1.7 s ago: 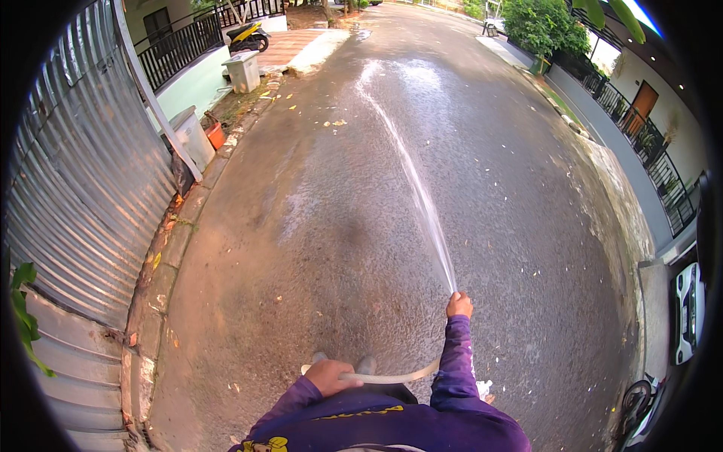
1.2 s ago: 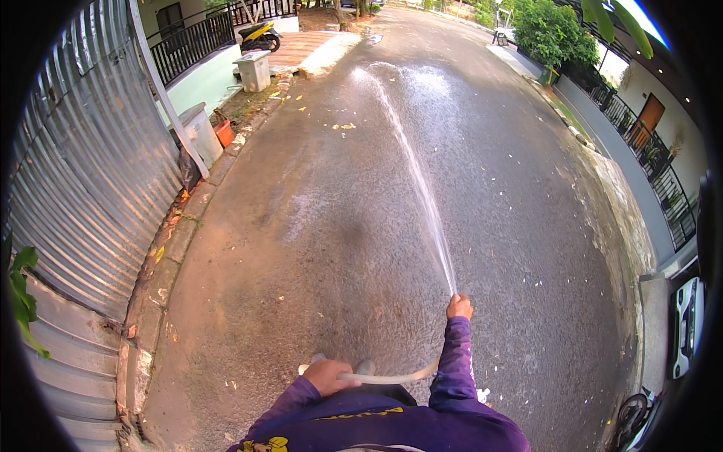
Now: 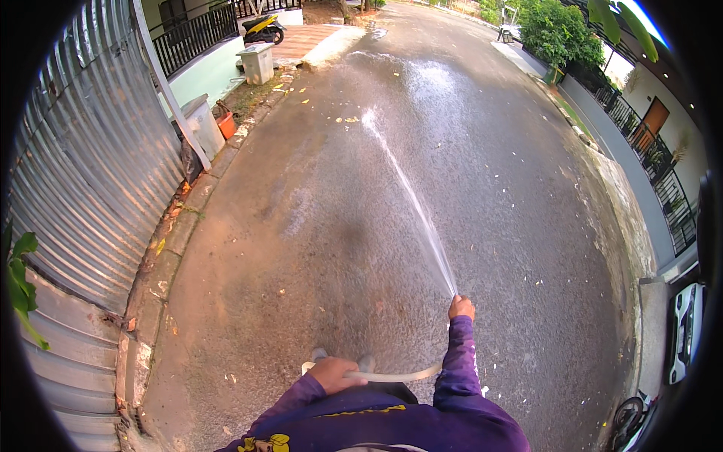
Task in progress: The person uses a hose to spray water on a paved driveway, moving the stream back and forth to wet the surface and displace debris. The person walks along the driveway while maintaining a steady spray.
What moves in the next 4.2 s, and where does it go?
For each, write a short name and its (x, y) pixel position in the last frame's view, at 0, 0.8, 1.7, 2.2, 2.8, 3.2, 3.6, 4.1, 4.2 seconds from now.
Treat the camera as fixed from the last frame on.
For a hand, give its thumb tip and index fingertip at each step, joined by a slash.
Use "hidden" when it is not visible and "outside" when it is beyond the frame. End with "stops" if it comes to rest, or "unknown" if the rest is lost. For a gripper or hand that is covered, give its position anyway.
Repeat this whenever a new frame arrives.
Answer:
white garden hose: (401, 379) (405, 377) (413, 372) (414, 369) (420, 359) (423, 357) stops
right hand: (457, 296)/(458, 298) (460, 296)/(462, 298) (464, 295)/(464, 297) (467, 289)/(467, 292) (477, 270)/(477, 274) (477, 267)/(478, 269) (483, 269)/(484, 271) stops

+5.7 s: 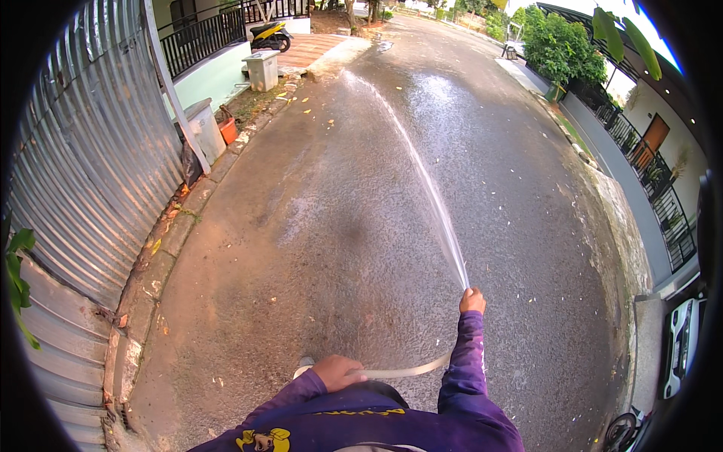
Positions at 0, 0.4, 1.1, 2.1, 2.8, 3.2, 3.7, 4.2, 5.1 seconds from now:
white garden hose: (406, 373) (403, 372) (397, 373) (392, 372) stops
left hand: (366, 378)/(362, 372) (363, 378)/(358, 373) (357, 378)/(352, 373) (350, 377)/(345, 372) (350, 381)/(345, 377) (348, 377)/(343, 373) stops
right hand: (469, 289)/(469, 290) (462, 288)/(463, 290) (455, 290)/(455, 291) (449, 289)/(449, 292) (450, 292)/(449, 296) (451, 288)/(449, 291) stops

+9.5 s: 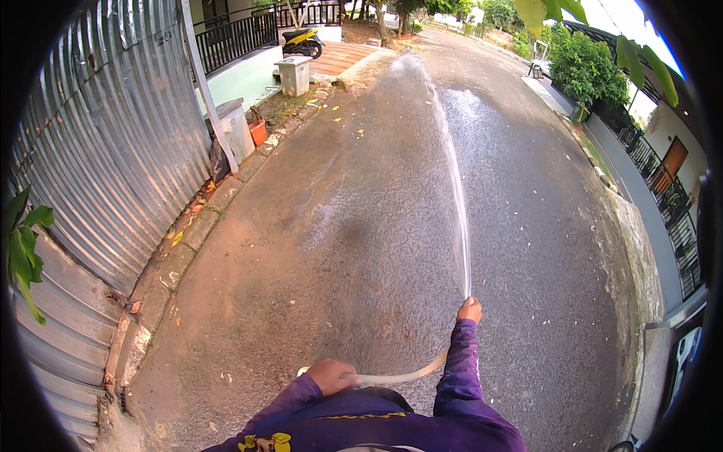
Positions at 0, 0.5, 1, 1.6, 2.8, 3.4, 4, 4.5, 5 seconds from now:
white garden hose: (403, 379) (403, 377) (403, 377) (404, 378) (404, 377) (402, 373) (404, 376) (415, 376) (422, 374)
left hand: (360, 381)/(355, 379) (360, 382)/(354, 379) (360, 381)/(354, 378) (359, 382)/(354, 379) (359, 381)/(353, 378) (358, 378)/(353, 376) (360, 375)/(354, 373) (372, 378)/(367, 375) (382, 378)/(377, 375)
right hand: (470, 297)/(468, 299) (470, 296)/(469, 298) (471, 295)/(470, 296) (468, 300)/(467, 304) (471, 296)/(469, 300) (461, 289)/(456, 299) (462, 294)/(461, 302) (476, 293)/(476, 301) (486, 286)/(486, 292)

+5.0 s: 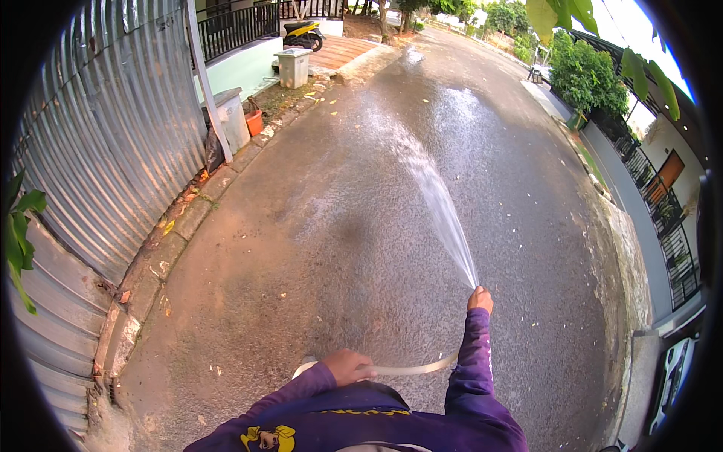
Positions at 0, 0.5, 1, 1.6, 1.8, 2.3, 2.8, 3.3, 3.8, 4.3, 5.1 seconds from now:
left hand: (375, 374)/(370, 371) (374, 372)/(368, 370) (370, 371)/(364, 369) (371, 374)/(366, 371) (372, 374)/(367, 371) (373, 374)/(369, 371) (376, 373)/(372, 370) (377, 373)/(374, 370) (377, 374)/(373, 373) (377, 375)/(373, 373) (387, 365)/(383, 363)

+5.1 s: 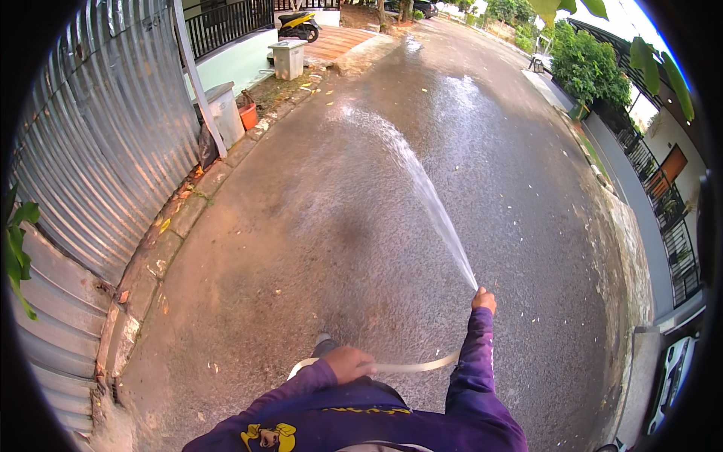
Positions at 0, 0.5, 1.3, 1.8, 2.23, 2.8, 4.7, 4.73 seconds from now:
white garden hose: (416, 367) (430, 332) (430, 278) (445, 272) (451, 278) (430, 286) (364, 296) (362, 296)
left hand: (375, 370)/(372, 367) (393, 327)/(390, 327) (402, 268)/(399, 272) (422, 261)/(417, 266) (431, 272)/(426, 276) (410, 276)/(403, 278) (331, 282)/(328, 282) (329, 281)/(327, 281)
right hand: (481, 289)/(482, 295) (487, 260)/(488, 265) (486, 211)/(486, 218) (492, 205)/(493, 211) (491, 210)/(490, 216) (456, 232)/(452, 242) (416, 233)/(415, 242) (415, 232)/(415, 242)

